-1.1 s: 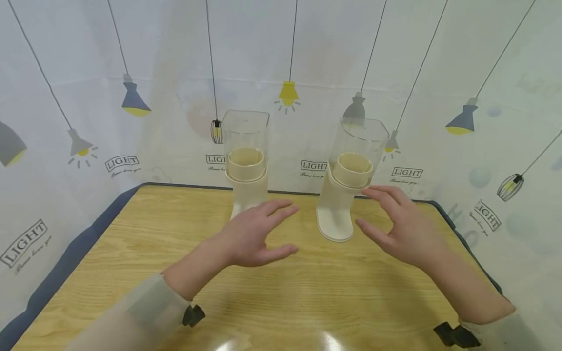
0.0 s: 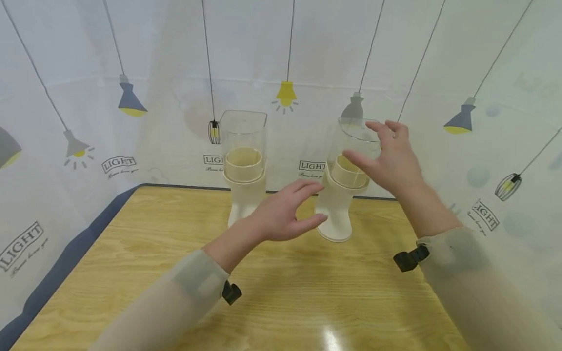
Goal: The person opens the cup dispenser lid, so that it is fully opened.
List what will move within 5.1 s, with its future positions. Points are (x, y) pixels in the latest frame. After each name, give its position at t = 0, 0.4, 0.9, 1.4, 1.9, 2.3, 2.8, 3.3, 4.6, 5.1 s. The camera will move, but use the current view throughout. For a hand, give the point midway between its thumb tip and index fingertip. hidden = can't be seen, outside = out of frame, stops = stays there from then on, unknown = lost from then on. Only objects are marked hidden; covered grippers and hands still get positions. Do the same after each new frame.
left hand: (323, 200) (328, 187) (328, 178) (331, 170) (340, 174) (342, 176) stops
right hand: (354, 139) (352, 141) (353, 145) (357, 149) (365, 152) (364, 154) (359, 152) (358, 151) (355, 142) (358, 142)

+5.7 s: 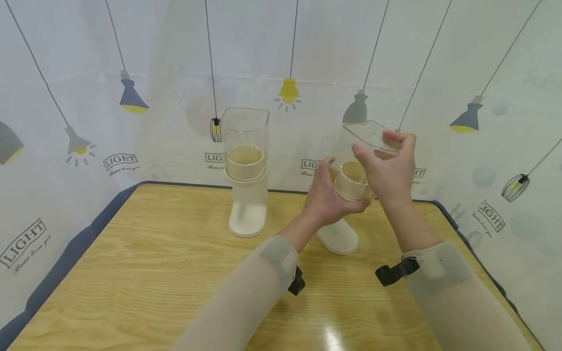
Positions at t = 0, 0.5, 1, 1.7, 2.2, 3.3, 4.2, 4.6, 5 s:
clear plastic dispenser lid: (364, 154) (363, 150) (373, 146) (423, 140) (438, 163) (429, 210) stops
right hand: (365, 140) (360, 139) (380, 133) (429, 129) (443, 148) (432, 195) (427, 197) stops

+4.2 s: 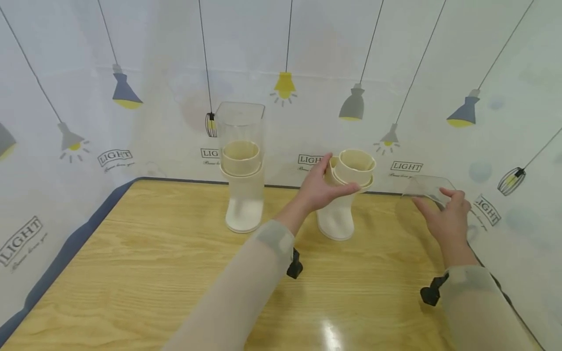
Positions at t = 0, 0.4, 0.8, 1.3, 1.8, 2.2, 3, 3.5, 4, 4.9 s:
right hand: (424, 192) (422, 191) (421, 191) (420, 192) (426, 185) (414, 181) (355, 202) (321, 190) (288, 163) (240, 132)

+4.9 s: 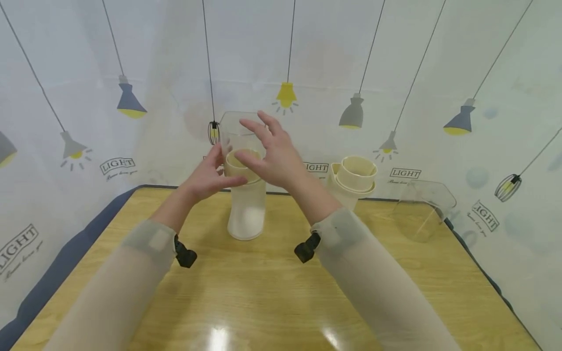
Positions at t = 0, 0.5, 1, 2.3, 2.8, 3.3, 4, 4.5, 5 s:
cream cup dispenser base: (247, 194) (247, 196) (246, 199) (249, 205) stops
left hand: (242, 158) (241, 164) (243, 171) (249, 183) stops
right hand: (243, 139) (242, 143) (245, 146) (250, 154) (250, 149) (250, 142) (248, 140) (249, 140) (253, 139)

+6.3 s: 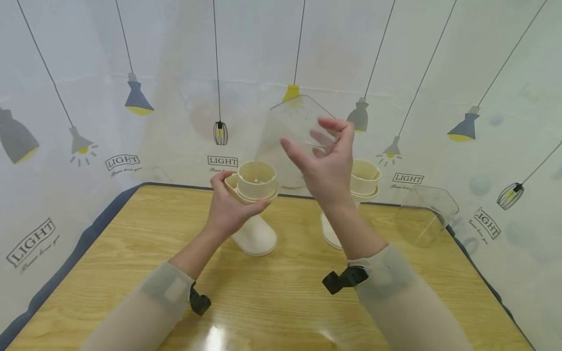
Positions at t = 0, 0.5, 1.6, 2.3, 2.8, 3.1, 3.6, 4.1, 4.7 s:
clear plastic dispenser lid: (293, 138) (367, 140) (447, 198) (457, 236) (457, 251) (455, 253) stops
cream cup dispenser base: (255, 208) (254, 205) (250, 202) (251, 201) (250, 201) (250, 201) (250, 198) stops
left hand: (252, 186) (250, 184) (245, 180) (248, 177) (248, 177) (249, 175) (248, 174) stops
right hand: (303, 134) (372, 134) (453, 191) (458, 225) (465, 236) (463, 235) (460, 239) stops

